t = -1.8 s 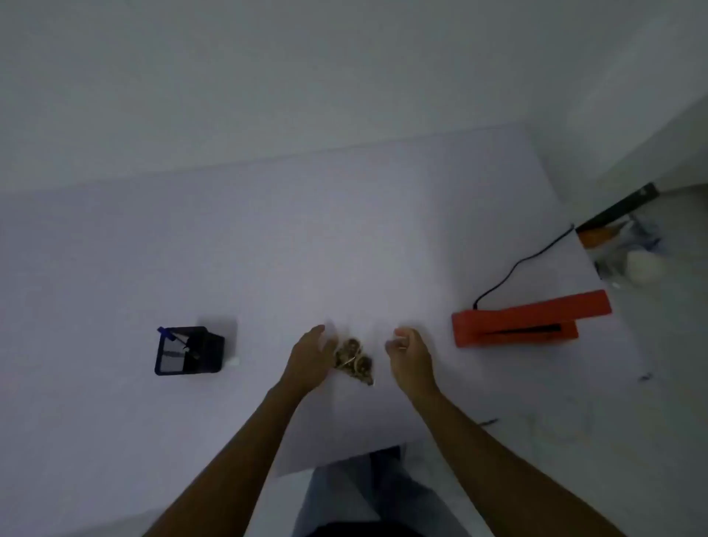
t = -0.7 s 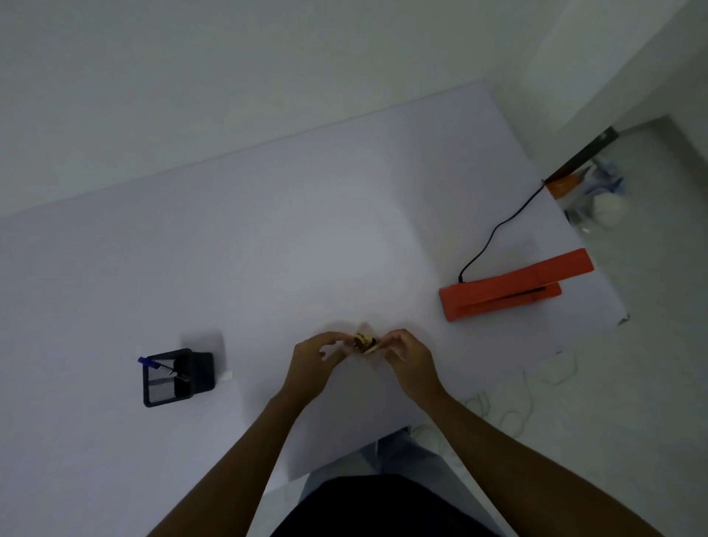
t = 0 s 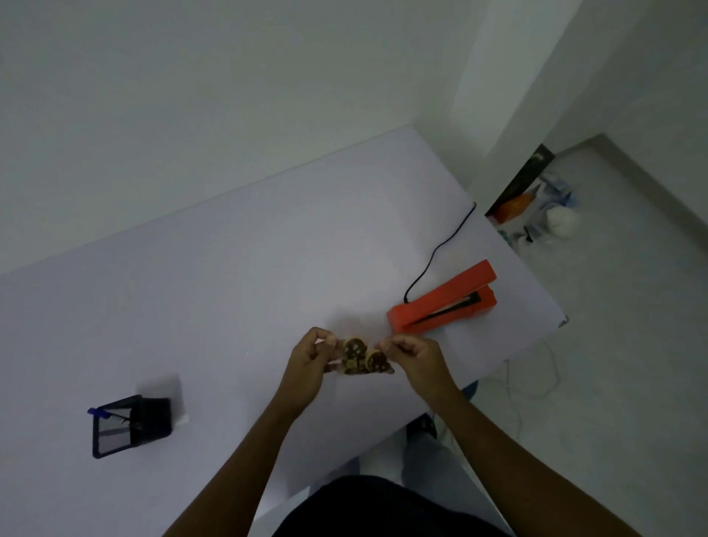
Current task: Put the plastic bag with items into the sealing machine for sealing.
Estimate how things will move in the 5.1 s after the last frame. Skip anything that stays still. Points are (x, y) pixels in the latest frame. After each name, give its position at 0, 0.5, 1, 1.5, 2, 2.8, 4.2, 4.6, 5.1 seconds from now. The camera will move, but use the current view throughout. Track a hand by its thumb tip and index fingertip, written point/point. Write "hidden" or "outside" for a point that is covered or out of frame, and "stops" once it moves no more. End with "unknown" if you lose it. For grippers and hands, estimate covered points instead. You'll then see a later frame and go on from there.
clear plastic bag of dried items: (363, 354) (458, 360) (461, 333) (453, 334) (455, 333) (453, 330) (452, 331) (454, 332) (460, 332)
left hand: (328, 339)/(336, 351) (438, 351)/(439, 350) (434, 328)/(439, 334) (426, 325)/(426, 330) (427, 324)/(426, 327) (430, 324)/(425, 330) (426, 323)/(425, 327) (425, 323)/(428, 326) (449, 317)/(439, 320)
right hand: (384, 346)/(379, 344) (474, 353)/(467, 353) (473, 322)/(469, 328) (467, 319)/(462, 326) (465, 317)/(461, 321) (463, 314)/(460, 318) (462, 313)/(459, 318) (466, 315)/(465, 317) (471, 313)/(465, 322)

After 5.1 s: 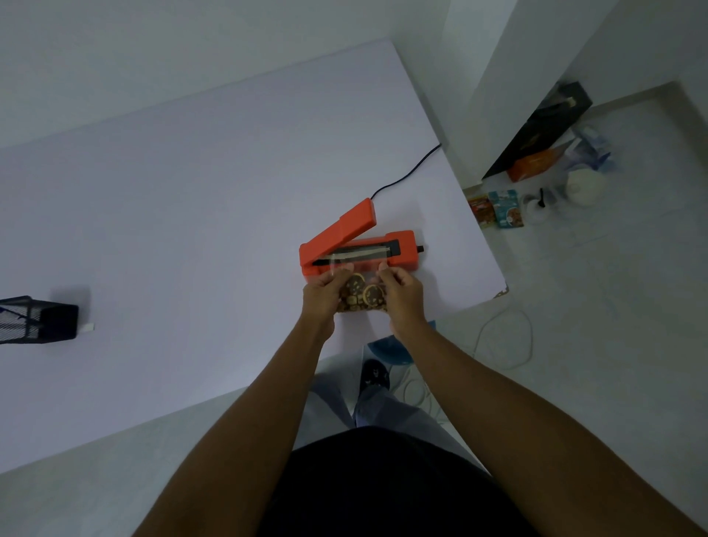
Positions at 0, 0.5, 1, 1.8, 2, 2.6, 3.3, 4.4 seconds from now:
left hand: (351, 267)/(349, 269) (344, 271)/(344, 275) (342, 272)/(347, 275) (336, 264)/(332, 273) stops
right hand: (382, 266)/(376, 275) (369, 272)/(369, 274) (375, 266)/(372, 272) (372, 262)/(376, 268) (374, 264)/(377, 268) (373, 263)/(376, 270) (396, 205)/(399, 228) (404, 232)/(415, 239)

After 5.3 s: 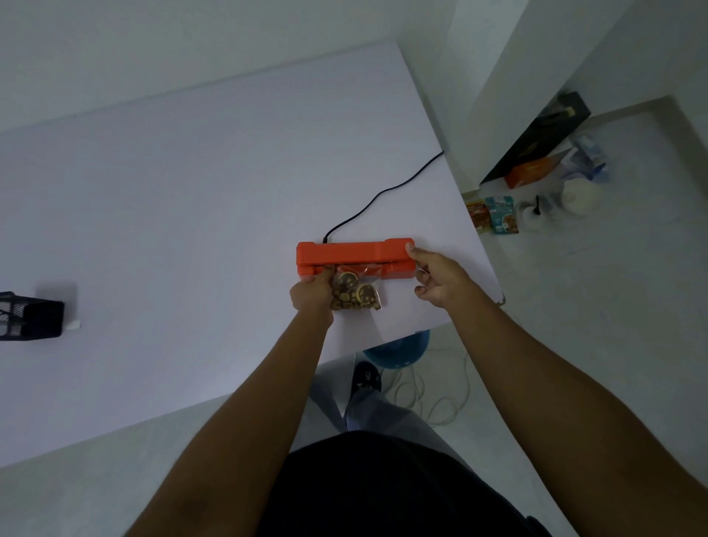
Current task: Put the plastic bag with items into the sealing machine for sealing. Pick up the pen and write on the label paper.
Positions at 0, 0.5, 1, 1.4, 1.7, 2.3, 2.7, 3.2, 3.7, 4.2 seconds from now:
clear plastic bag of dried items: (356, 289) (356, 289) (356, 288) (356, 288) (356, 286) (355, 287) (353, 286) (354, 273) (350, 293) (237, 307)
left hand: (333, 268)/(330, 278) (334, 267)/(330, 278) (334, 268)/(330, 278) (334, 268)/(329, 279) (333, 264)/(328, 276) (331, 264)/(326, 277) (330, 268)/(329, 270) (342, 260)/(346, 257) (327, 279)/(334, 278) (186, 306)/(195, 303)
right hand: (403, 248)/(411, 256) (404, 248)/(417, 260) (404, 248)/(418, 261) (403, 249)/(414, 260) (403, 247)/(406, 248) (400, 252)/(399, 243) (399, 266)/(398, 255) (399, 267)/(401, 251) (394, 289)/(384, 277) (248, 312)/(244, 307)

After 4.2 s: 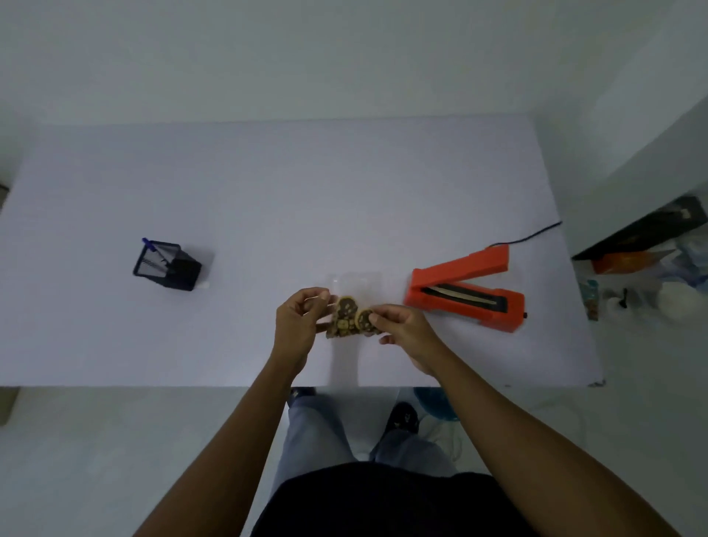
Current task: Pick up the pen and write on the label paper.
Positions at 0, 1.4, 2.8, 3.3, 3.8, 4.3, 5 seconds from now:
clear plastic bag of dried items: (353, 310) (307, 294) stops
black mesh pen holder: (168, 267) (168, 267) (135, 236) stops
blue marker pen: (156, 251) hidden (158, 208) (141, 230) (159, 244) (190, 255) (205, 270)
left hand: (326, 296)/(330, 296) (145, 227)/(144, 231) (113, 238)/(107, 254) (103, 241)/(117, 235) (113, 250)/(125, 273) (138, 275)/(136, 286) (156, 281)/(158, 271)
right hand: (371, 318)/(365, 312) (209, 250)/(208, 257) (144, 222)/(144, 209) (139, 216)/(116, 233) (163, 243)/(148, 249) (195, 240)/(173, 253) (203, 249)/(193, 265)

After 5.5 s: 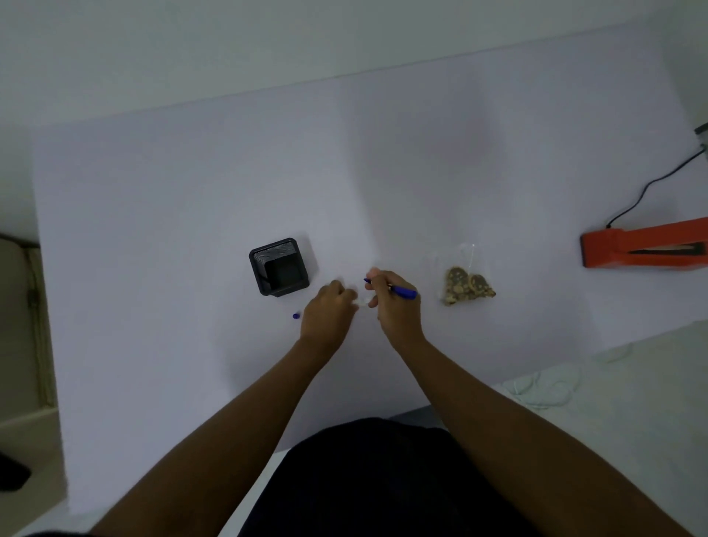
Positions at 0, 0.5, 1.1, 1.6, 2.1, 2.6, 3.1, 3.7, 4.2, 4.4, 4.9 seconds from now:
blue marker pen: (392, 289) (373, 296) (372, 299) (372, 298) (371, 293) (375, 292) (374, 293) (374, 292) (380, 298) (377, 297) (374, 298)
left hand: (356, 307)/(353, 297) (352, 315)/(351, 315) (353, 305)/(344, 309) stops
right hand: (377, 272)/(368, 279) (354, 285)/(355, 294) (357, 292)/(361, 313) (360, 291)/(361, 310) (359, 285)/(361, 306) (363, 284)/(364, 305) (362, 285)/(362, 305) (362, 285)/(363, 307) (367, 289)/(369, 310) (363, 288)/(365, 309) (361, 290)/(362, 310)

